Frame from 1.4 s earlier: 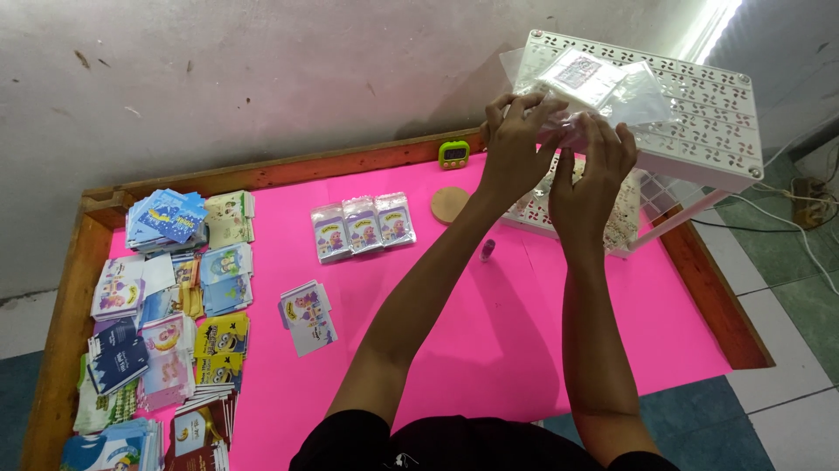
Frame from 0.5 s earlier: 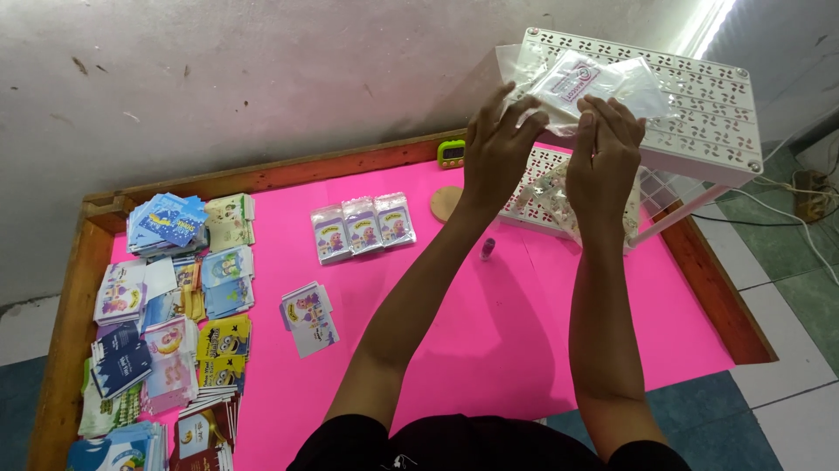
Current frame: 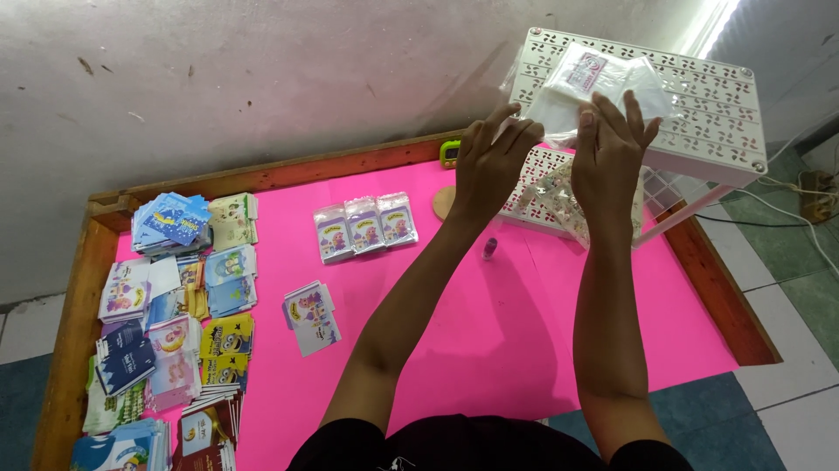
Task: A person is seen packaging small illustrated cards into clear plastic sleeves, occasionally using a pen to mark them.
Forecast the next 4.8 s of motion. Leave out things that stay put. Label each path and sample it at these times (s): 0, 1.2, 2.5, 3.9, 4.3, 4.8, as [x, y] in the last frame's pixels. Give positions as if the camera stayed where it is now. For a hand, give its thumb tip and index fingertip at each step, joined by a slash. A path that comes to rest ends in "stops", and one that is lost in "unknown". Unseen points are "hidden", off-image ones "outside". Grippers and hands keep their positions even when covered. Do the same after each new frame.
stack of clear plastic sleeves: hidden [560, 148] [460, 280] [452, 262] stops
left hand: [542, 134]/[540, 128] [550, 142]/[554, 111] [425, 263]/[427, 266] [465, 302]/[437, 258] [458, 299]/[448, 271] [472, 309]/[448, 264]
right hand: [587, 113]/[578, 105] [556, 171]/[554, 159] [478, 288]/[475, 274] [472, 271]/[475, 255] [468, 275]/[467, 262] [463, 280]/[468, 265]

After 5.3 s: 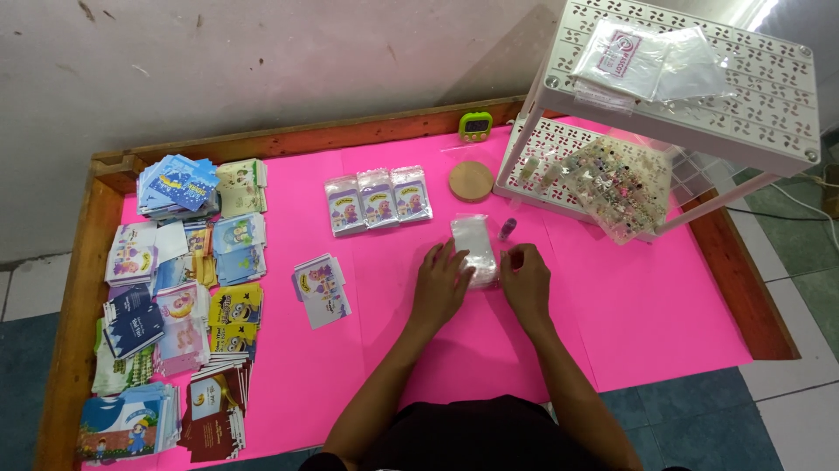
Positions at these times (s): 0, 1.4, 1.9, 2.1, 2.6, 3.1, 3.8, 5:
left hand: [472, 270]/[465, 252] [467, 269]/[454, 248] [463, 276]/[445, 250] [460, 276]/[445, 250] [461, 275]/[444, 254] [457, 284]/[443, 265] [451, 265]/[437, 243] [461, 258]/[440, 237]
right hand: [503, 257]/[510, 254] [493, 275]/[501, 264] [493, 275]/[499, 274] [493, 276]/[500, 276] [491, 276]/[500, 277] [494, 265]/[493, 262] [499, 271]/[494, 261] [496, 256]/[500, 257]

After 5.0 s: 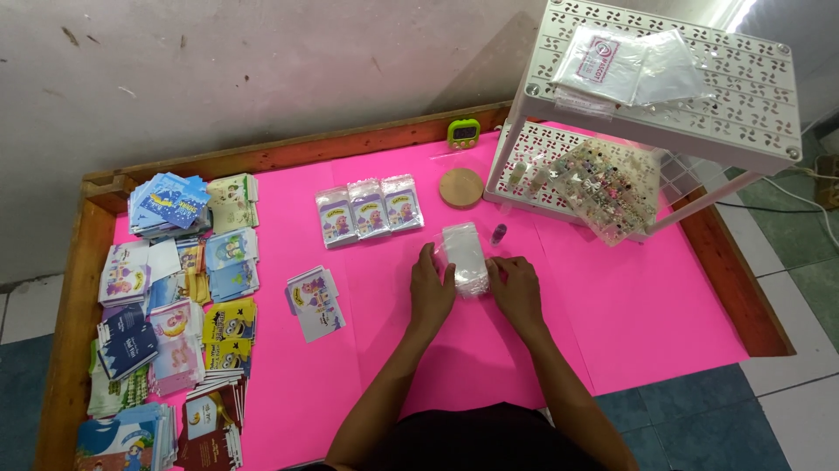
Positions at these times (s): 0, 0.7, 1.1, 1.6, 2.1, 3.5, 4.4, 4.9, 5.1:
small stack of illustrated cards with white backs: [315, 304] [315, 304] [315, 304] [315, 304] [315, 304] [315, 304] [315, 304] [297, 307] [305, 308]
left hand: [453, 266]/[432, 245] [450, 267]/[434, 240] [452, 261]/[438, 238] [471, 203]/[460, 187] [477, 198]/[472, 194] [449, 243]/[449, 228] [449, 255]/[447, 240] [348, 299]/[332, 286] [334, 309]/[298, 302]
right hand: [487, 262]/[492, 263] [485, 279]/[494, 261] [474, 293]/[491, 261] [458, 285]/[458, 281] [458, 282]/[457, 280] [477, 271]/[484, 261] [485, 270]/[486, 266] [376, 315]/[371, 307] [347, 313]/[338, 302]

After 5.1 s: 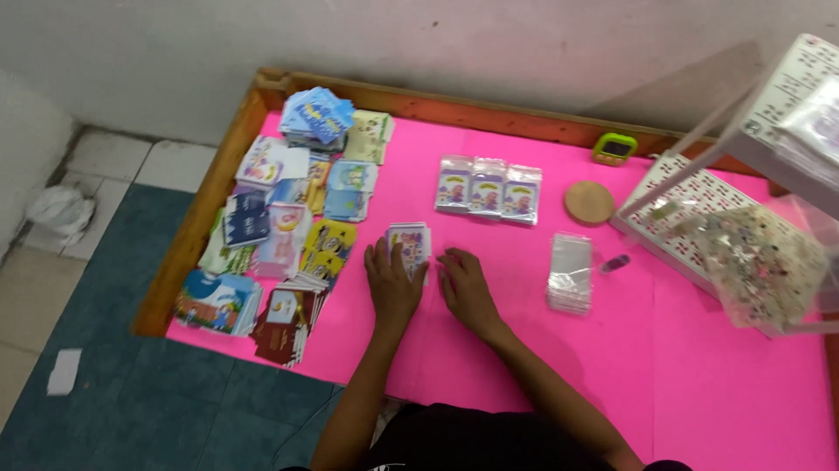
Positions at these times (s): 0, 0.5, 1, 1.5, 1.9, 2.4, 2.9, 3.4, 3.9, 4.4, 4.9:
single clear plastic sleeve: hidden hidden [544, 231] [544, 231] [544, 231] [549, 210] [533, 244] [542, 246] [554, 248] [552, 256] [583, 262]
small stack of illustrated cards with white backs: [408, 253] [415, 252] [486, 259] [468, 271] [459, 258] [453, 247] [451, 258] stops
left hand: [428, 264]/[399, 245] [417, 264]/[392, 234] [465, 252]/[459, 212] [467, 248]/[469, 233] [473, 250]/[474, 244] [484, 257]/[485, 252] [498, 262]/[500, 251] [524, 252]/[504, 238] [525, 250]/[524, 238] [526, 248]/[528, 234] [553, 247]/[548, 233]
right hand: [443, 272]/[438, 259] [437, 265]/[437, 250] [504, 266]/[504, 258] [509, 274]/[499, 270] [513, 267]/[506, 260] [515, 230]/[514, 216] [528, 271]/[526, 272] [540, 264]/[535, 280] [550, 260]/[540, 277] [573, 255]/[547, 270] [616, 271]/[589, 282]

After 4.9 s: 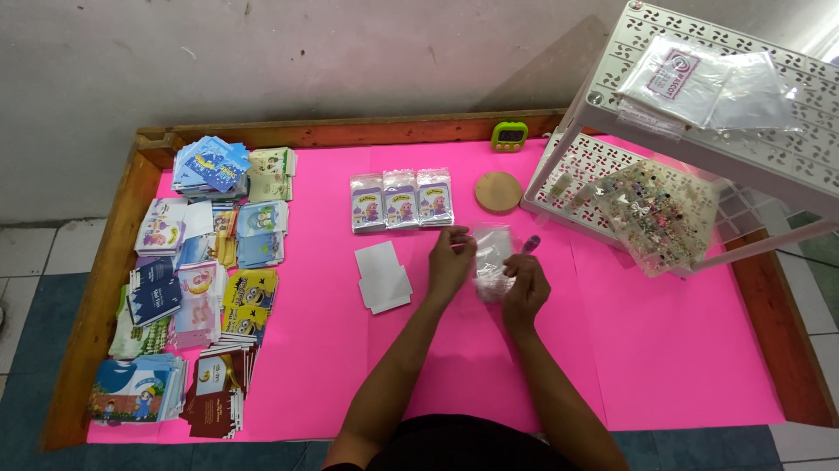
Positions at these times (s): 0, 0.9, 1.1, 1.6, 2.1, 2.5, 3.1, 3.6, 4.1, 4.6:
stack of clear plastic sleeves: [494, 262] [496, 259] [495, 258] [496, 262] [496, 252] [495, 245] [499, 242] [499, 248] [493, 255] [493, 255]
round wooden disc: [497, 191] [497, 191] [497, 191] [497, 191] [497, 191] [500, 192] [506, 179] [502, 209] stops
small stack of illustrated cards with white backs: [383, 277] [383, 277] [383, 277] [383, 277] [383, 277] [383, 277] [383, 277] [383, 277] [396, 281] [414, 283]
left hand: [473, 246]/[466, 232] [487, 259]/[469, 230] [494, 271]/[472, 238] [496, 303]/[483, 261] [496, 298]/[488, 263] [488, 203]/[476, 193] [487, 182]/[478, 185] [489, 205]/[479, 202] [390, 248]/[381, 242] [415, 283]/[396, 275]
right hand: [528, 258]/[507, 274] [505, 268]/[514, 263] [505, 268]/[512, 260] [522, 296]/[523, 277] [519, 292]/[522, 275] [484, 278]/[485, 266] [478, 281]/[488, 267] [477, 281]/[487, 268] [471, 286]/[478, 272] [425, 283]/[423, 268]

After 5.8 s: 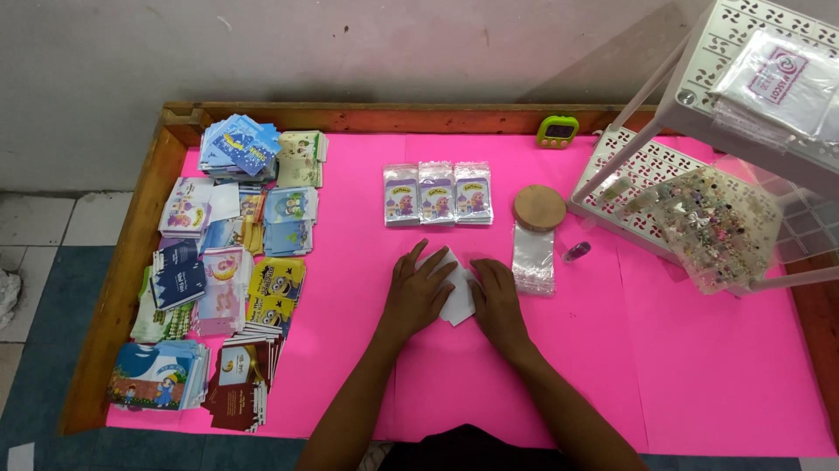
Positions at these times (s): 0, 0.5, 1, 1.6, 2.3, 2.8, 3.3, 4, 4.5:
short purple glue pen: [577, 250] [577, 250] [577, 250] [567, 245] [468, 315] [474, 310] [480, 300] [478, 288] [478, 286]
left hand: [452, 285]/[455, 264] [450, 278]/[450, 262] [450, 273]/[447, 268] [457, 287]/[467, 274] [443, 286]/[449, 268] [445, 286]/[447, 268] [446, 288]/[448, 269] [446, 289]/[446, 266] [435, 280]/[447, 267]
right hand: [472, 280]/[471, 262] [466, 281]/[468, 272] [521, 264]/[534, 261] [558, 252]/[574, 247] [458, 315]/[464, 303] [463, 309]/[469, 299] [472, 302]/[478, 292] [468, 289]/[478, 281] [470, 286]/[479, 279]

